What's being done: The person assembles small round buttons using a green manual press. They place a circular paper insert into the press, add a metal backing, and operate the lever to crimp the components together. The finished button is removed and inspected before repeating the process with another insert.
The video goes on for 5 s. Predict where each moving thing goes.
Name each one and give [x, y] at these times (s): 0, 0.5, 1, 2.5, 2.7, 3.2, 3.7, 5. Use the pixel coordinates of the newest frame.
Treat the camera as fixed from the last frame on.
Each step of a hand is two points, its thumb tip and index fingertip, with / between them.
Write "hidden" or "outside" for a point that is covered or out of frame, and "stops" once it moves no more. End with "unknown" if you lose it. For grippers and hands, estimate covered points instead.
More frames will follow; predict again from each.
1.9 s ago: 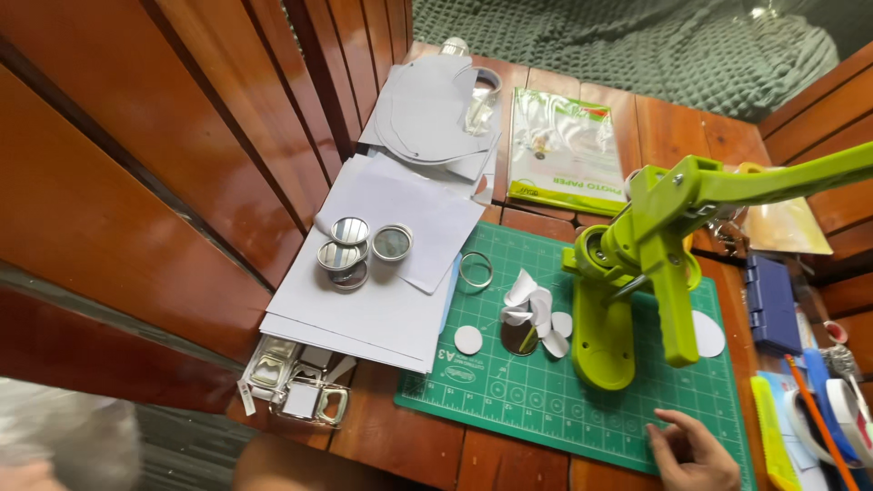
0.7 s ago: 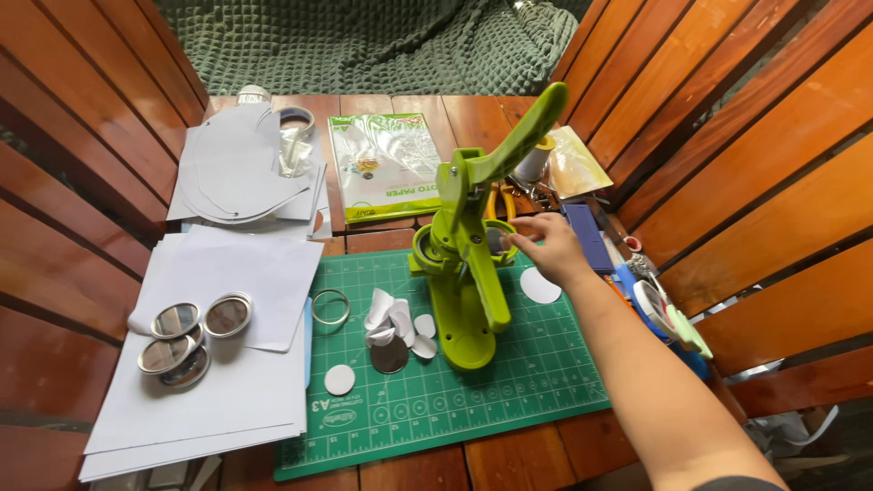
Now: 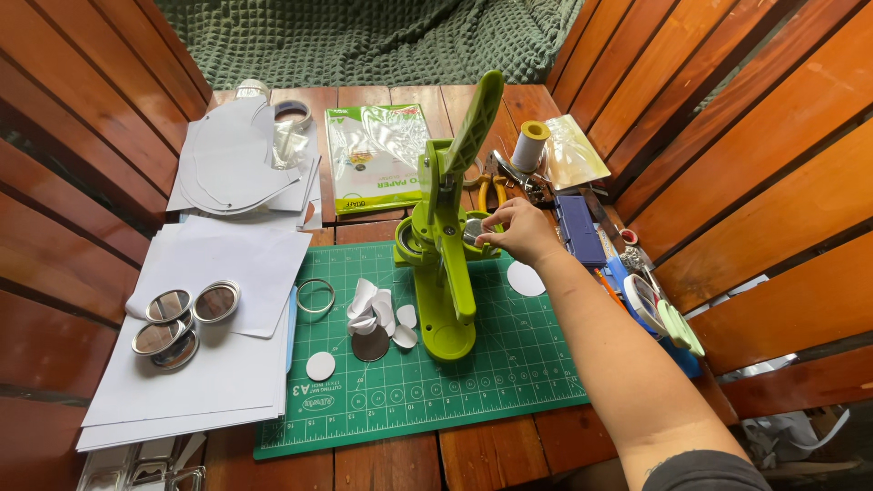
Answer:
round photo insert: [525, 277] [525, 277] [529, 277] [524, 261] [525, 252] [480, 204] [486, 230] [480, 234]
right hand: [482, 237]/[485, 221] [518, 301]/[519, 269] [522, 286]/[534, 269] [553, 259]/[540, 253] [542, 251]/[541, 236] [483, 216]/[483, 224] [492, 232]/[489, 220] [481, 241]/[469, 220]

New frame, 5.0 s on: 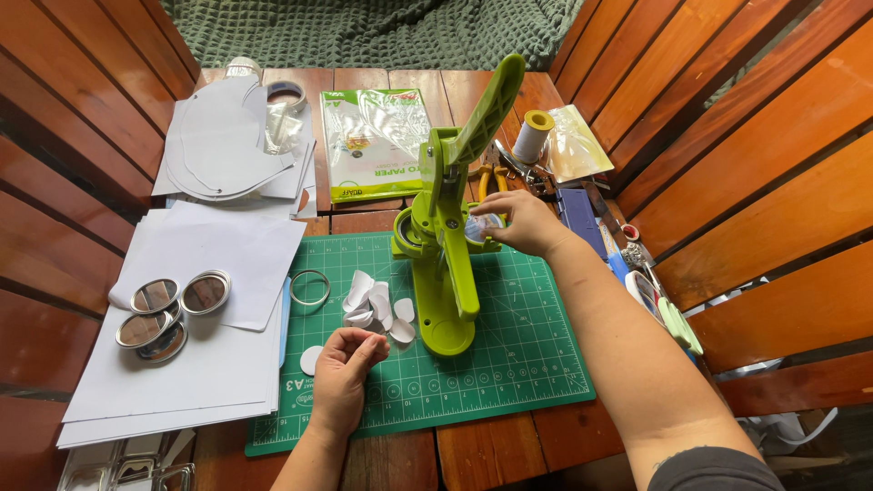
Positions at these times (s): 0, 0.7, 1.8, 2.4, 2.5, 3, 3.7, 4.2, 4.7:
left hand: [374, 339]/[373, 337] [375, 339]/[373, 338] [405, 337]/[402, 330] [388, 339]/[387, 336] [388, 340]/[387, 337] [387, 339]/[385, 336] [383, 337]/[381, 334] [383, 337]/[381, 334] [394, 284]/[382, 267]
right hand: [483, 233]/[471, 212] [479, 236]/[475, 217] [512, 283]/[529, 276] [490, 224]/[499, 208] [489, 223]/[498, 210] [484, 228]/[489, 212] [489, 227]/[481, 218] [465, 231]/[458, 221] [462, 231]/[460, 214]

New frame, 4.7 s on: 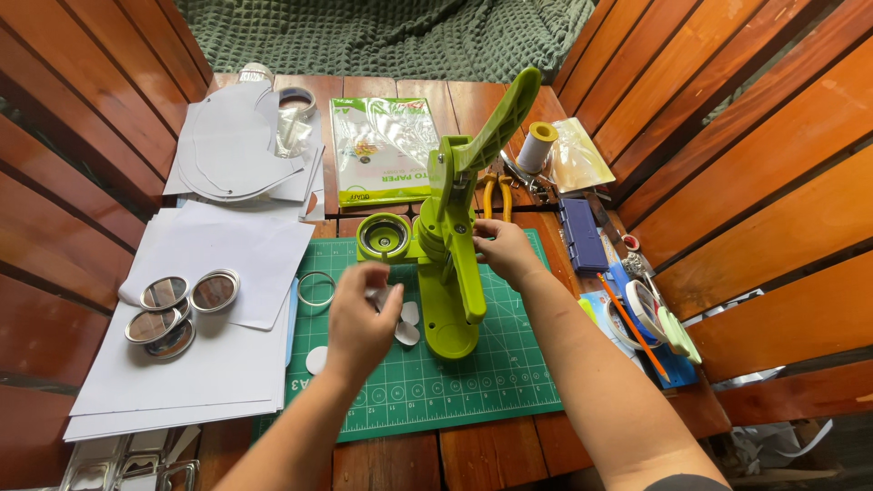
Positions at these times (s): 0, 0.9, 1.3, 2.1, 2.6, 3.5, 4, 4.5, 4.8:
green button press: [452, 239] [451, 234] [451, 236] [456, 240] [451, 242] [447, 225] [439, 224] [444, 225] [448, 231]
left hand: [402, 288]/[391, 272] [425, 243]/[417, 194] [418, 240]/[415, 223] [446, 228]/[487, 276] [445, 201]/[481, 271] [485, 174]/[492, 226] [483, 190]/[498, 227] [499, 219]/[496, 240] [508, 216]/[500, 237]
right hand: [468, 239]/[466, 222] [471, 226]/[471, 199] [535, 119]/[514, 133] [438, 155]/[450, 162] [451, 151]/[429, 172] [480, 192]/[466, 219] [489, 205]/[471, 232] [511, 259]/[472, 262] [476, 216]/[469, 232]

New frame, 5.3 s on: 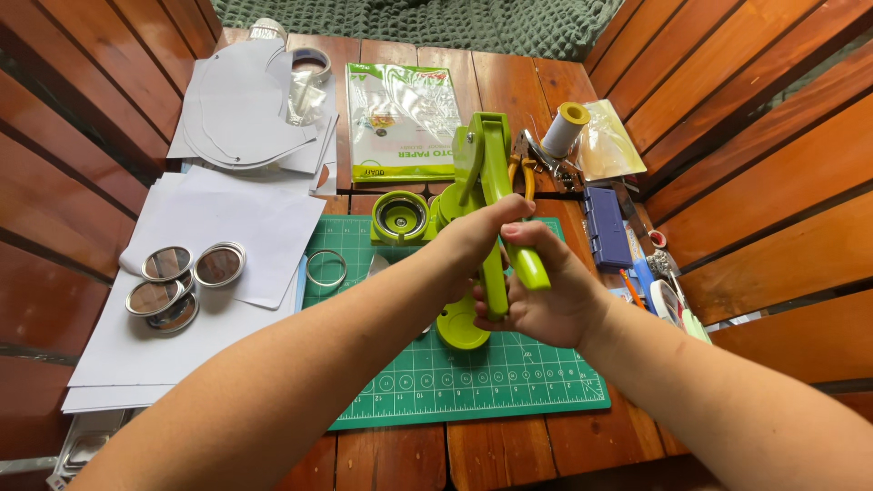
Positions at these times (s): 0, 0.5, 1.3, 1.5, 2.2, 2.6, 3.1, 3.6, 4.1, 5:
green button press: [472, 211] [474, 210] [477, 215] [478, 212] [480, 212] [481, 217] [475, 222] [473, 224] stops
thin metal ring: [326, 267] [326, 267] [326, 267] [326, 267] [326, 267] [326, 267] [326, 267] [326, 267] [326, 267] [346, 240]
left hand: [538, 216]/[518, 241] [556, 220]/[528, 260] [544, 222]/[531, 248] [545, 233]/[536, 257] [542, 234]/[534, 257] [493, 216]/[502, 238] [496, 238]/[495, 251] [501, 237]/[498, 253] [505, 240]/[500, 255] [348, 259]/[351, 258]
right hand: [509, 235]/[485, 263] [506, 230]/[482, 261] [510, 220]/[477, 271] [499, 246]/[481, 272] [497, 247]/[479, 277] [507, 227]/[495, 261] [547, 91]/[512, 133] [611, 53]/[525, 103] [616, 77]/[526, 105] [527, 325]/[530, 309]

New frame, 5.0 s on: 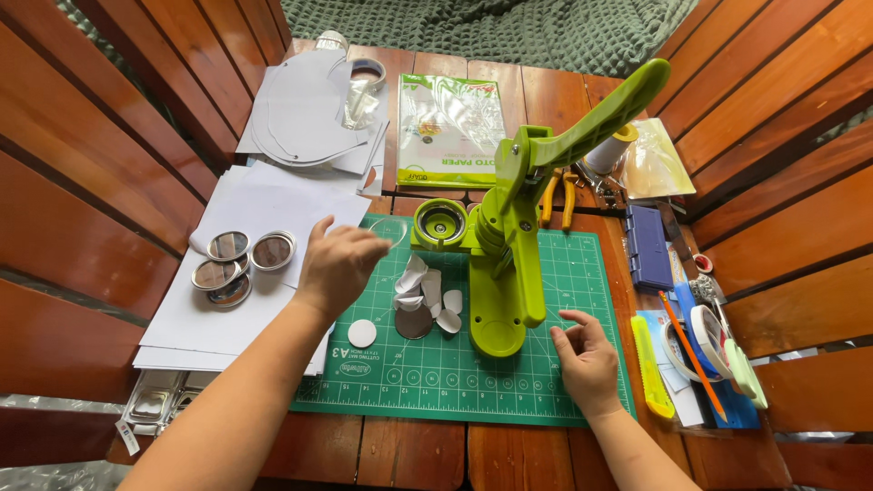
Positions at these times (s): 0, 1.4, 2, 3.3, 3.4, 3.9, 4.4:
thin metal ring: [387, 233] [452, 220] [439, 221] stops
white adhesive disc: [362, 333] [362, 333] [362, 333] [444, 299] stops
left hand: [387, 252]/[390, 251] [437, 238]/[455, 227] [373, 316]/[375, 291] [437, 297]/[440, 295] [438, 298]/[438, 295] stops
right hand: [555, 332]/[560, 316] [553, 332]/[554, 326] [553, 330]/[552, 326] [431, 312]/[446, 279] [429, 315]/[444, 280] stops

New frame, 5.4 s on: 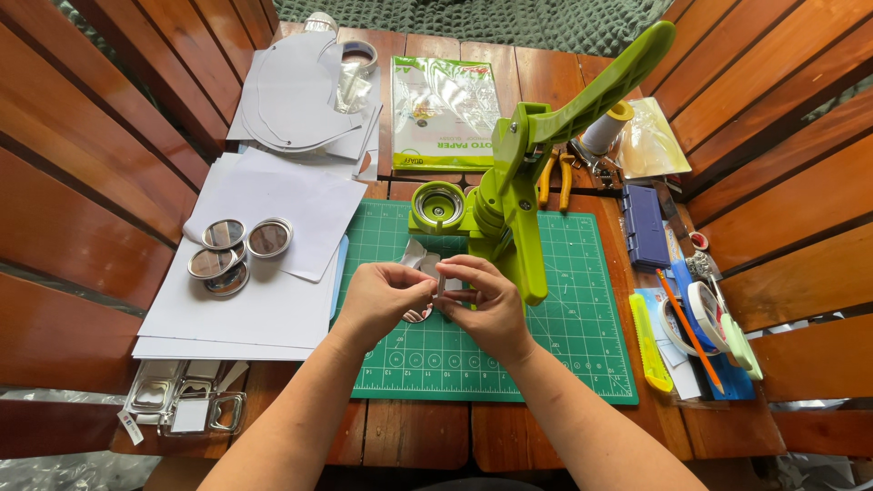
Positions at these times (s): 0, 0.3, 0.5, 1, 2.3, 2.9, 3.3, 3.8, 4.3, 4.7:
white adhesive disc: [439, 284] [439, 283] [439, 284] [438, 286] [463, 274] [517, 300] [512, 315] [496, 320] [447, 306] [442, 306]
white peel-off backing paper: hidden hidden hidden hidden [430, 282] [384, 275] stops
round mirror disc: [412, 306] [412, 306] [412, 306] [412, 306] [412, 306] [412, 306] [415, 309] [400, 294] [426, 305] [432, 307]
left hand: [439, 287]/[438, 284] [439, 287]/[438, 284] [439, 287]/[438, 284] [434, 290]/[433, 289] [424, 285]/[426, 284] [385, 285]/[382, 285] [428, 324]/[395, 297] [413, 304]/[412, 293] [408, 306]/[426, 274] [420, 311]/[435, 277]
right hand: [431, 304]/[438, 266] [431, 304]/[436, 266] [431, 304]/[436, 265] [430, 307]/[434, 269] [473, 278]/[473, 263] [538, 305]/[523, 286] [531, 320]/[525, 298] [503, 330]/[502, 304] [440, 325]/[446, 288] [434, 319]/[440, 278]

